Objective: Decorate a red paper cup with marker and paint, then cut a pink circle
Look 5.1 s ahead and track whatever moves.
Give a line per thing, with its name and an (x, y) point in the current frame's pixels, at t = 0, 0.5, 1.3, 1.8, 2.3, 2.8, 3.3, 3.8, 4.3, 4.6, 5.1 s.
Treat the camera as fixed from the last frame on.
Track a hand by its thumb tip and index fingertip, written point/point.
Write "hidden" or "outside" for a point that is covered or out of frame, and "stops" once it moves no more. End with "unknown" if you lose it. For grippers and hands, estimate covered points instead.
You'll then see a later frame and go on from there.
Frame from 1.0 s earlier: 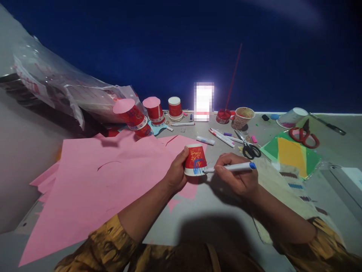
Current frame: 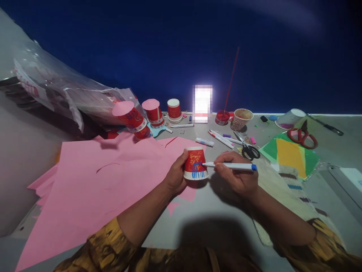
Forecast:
white marker with blue end: (230, 166) (231, 170) (230, 171) (230, 173) (230, 174) (231, 171) (229, 174) (229, 172) (228, 172) (229, 172) (230, 170)
left hand: (188, 145)/(201, 152) (190, 146)/(200, 155) (191, 148)/(198, 156) (193, 149)/(197, 157) (192, 150)/(200, 156) (191, 150)/(198, 157) (191, 148)/(195, 156) (191, 148)/(196, 156) (191, 147)/(198, 155) stops
right hand: (217, 164)/(215, 169) (216, 167)/(216, 173) (215, 170)/(214, 175) (214, 172)/(214, 178) (213, 172)/(213, 178) (215, 169)/(216, 176) (213, 174)/(214, 180) (213, 172)/(214, 177) (213, 171)/(216, 179) (214, 171)/(216, 178) (215, 169)/(217, 176)

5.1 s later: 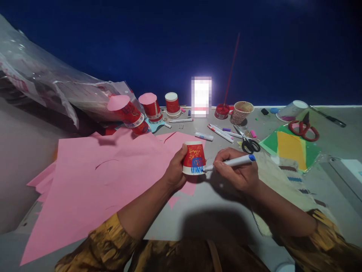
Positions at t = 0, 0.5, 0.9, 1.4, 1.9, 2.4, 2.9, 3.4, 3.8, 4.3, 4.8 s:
red paper cup with blue drawings: (194, 159) (193, 157) (191, 154) (188, 153) (188, 154) (192, 155) (196, 154) (197, 155) (191, 148) stops
white marker with blue end: (230, 163) (234, 155) (233, 146) (234, 141) (230, 144) (219, 150) (214, 151) (213, 152) (228, 163) (223, 166) (223, 166)
left hand: (186, 140)/(198, 149) (184, 141)/(199, 145) (180, 139)/(197, 145) (179, 137)/(195, 145) (180, 137)/(194, 145) (184, 139)/(197, 145) (185, 148)/(192, 135) (196, 173)/(197, 139) (192, 163)/(190, 134) (192, 164)/(194, 136) (194, 165)/(194, 136)
right hand: (214, 163)/(216, 170) (219, 154)/(218, 161) (221, 142)/(219, 147) (225, 137)/(224, 142) (222, 139)/(221, 142) (205, 169)/(207, 139) (202, 177)/(203, 139) (202, 175)/(203, 139) (215, 163)/(206, 156) (212, 164)/(205, 167) (212, 164)/(206, 166)

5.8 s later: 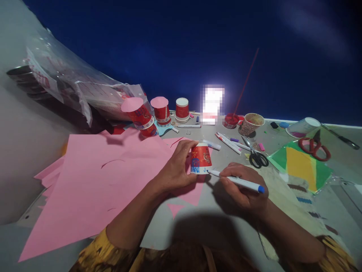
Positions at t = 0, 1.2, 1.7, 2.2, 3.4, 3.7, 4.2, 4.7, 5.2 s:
red paper cup with blue drawings: (201, 159) (203, 157) (203, 157) (208, 157) (200, 157) (200, 157) (200, 158) (201, 157) (203, 156)
white marker with blue end: (236, 181) (244, 179) (247, 177) (235, 159) (242, 174) (237, 177) (236, 178) (239, 177) (245, 174)
right hand: (224, 176)/(219, 180) (230, 175)/(226, 178) (233, 173)/(229, 177) (216, 178)/(225, 148) (231, 173)/(233, 174) (229, 175)/(228, 178) (229, 177)/(227, 180) (230, 176)/(230, 179) (236, 172)/(234, 176)

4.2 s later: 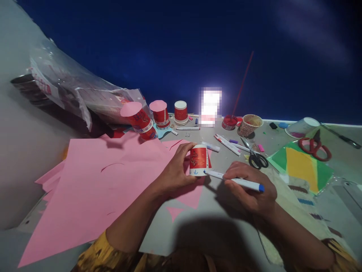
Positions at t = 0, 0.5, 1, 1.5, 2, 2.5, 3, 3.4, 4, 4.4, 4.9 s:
red paper cup with blue drawings: (199, 160) (199, 159) (201, 158) (201, 159) (202, 158) (208, 163) (204, 166) (200, 160) stops
white marker with blue end: (234, 180) (237, 180) (243, 176) (242, 179) (249, 173) (225, 156) (226, 159) (239, 180) (234, 181) (233, 182) (242, 177)
left hand: (204, 178)/(201, 146) (205, 176)/(200, 145) (204, 178)/(199, 144) (204, 178)/(199, 144) (205, 177)/(199, 143) (210, 189)/(204, 147) (204, 185)/(207, 149) (204, 178)/(202, 146) stops
right hand: (227, 179)/(225, 182) (228, 178)/(228, 182) (234, 174)/(232, 178) (234, 176)/(232, 181) (238, 172)/(234, 171) (211, 190)/(218, 147) (212, 184)/(216, 153) (231, 178)/(226, 180) (227, 178)/(224, 185) (226, 179)/(224, 186) (234, 174)/(230, 181)

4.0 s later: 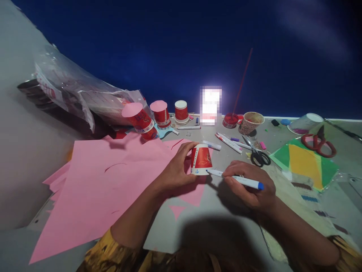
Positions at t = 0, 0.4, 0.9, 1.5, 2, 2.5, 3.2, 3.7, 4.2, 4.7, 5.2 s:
red paper cup with blue drawings: (201, 159) (202, 160) (202, 158) (203, 156) (203, 157) (204, 156) (210, 160) (201, 155) stops
white marker with blue end: (235, 178) (234, 180) (243, 175) (245, 174) (245, 176) (253, 164) (229, 153) (252, 174) (240, 175) (239, 177) (245, 175)
left hand: (207, 179)/(204, 146) (207, 179)/(203, 146) (207, 177)/(202, 144) (202, 175)/(200, 143) (203, 175)/(201, 143) (203, 175)/(199, 143) (207, 188)/(205, 143) (201, 174)/(198, 141) stops
right hand: (228, 176)/(225, 182) (227, 176)/(225, 183) (235, 172)/(231, 178) (236, 171)/(233, 176) (236, 173)/(233, 180) (240, 164)/(234, 159) (212, 186)/(219, 142) (237, 171)/(232, 166) (231, 174)/(227, 176) (230, 176)/(224, 178) (234, 172)/(229, 174)

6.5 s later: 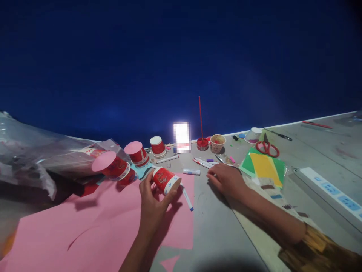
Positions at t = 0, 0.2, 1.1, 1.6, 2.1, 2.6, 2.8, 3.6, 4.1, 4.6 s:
red paper cup with blue drawings: (166, 181) (164, 182) (168, 185) (170, 184) (170, 182) (173, 186) stops
white paint pen with red-stained tip: (204, 164) (204, 164) (204, 164) (206, 162) (213, 160) (203, 170) (210, 178) (210, 186) (213, 183) (212, 184)
left hand: (174, 188)/(155, 171) (173, 186)/(154, 170) (176, 187)/(153, 174) (177, 191)/(159, 173) (179, 192)/(161, 173) (179, 202)/(164, 173) (179, 204)/(164, 173) (177, 208)/(165, 174) (177, 207)/(165, 174) (180, 206)/(166, 174)
right hand: (207, 176)/(208, 178) (216, 164)/(217, 168) (211, 170)/(213, 171) (211, 166)/(211, 167) (217, 153)/(216, 158) (203, 165)/(198, 169) (199, 183)/(200, 183) (195, 191)/(198, 195) (199, 187)/(201, 190) (198, 187)/(199, 192)

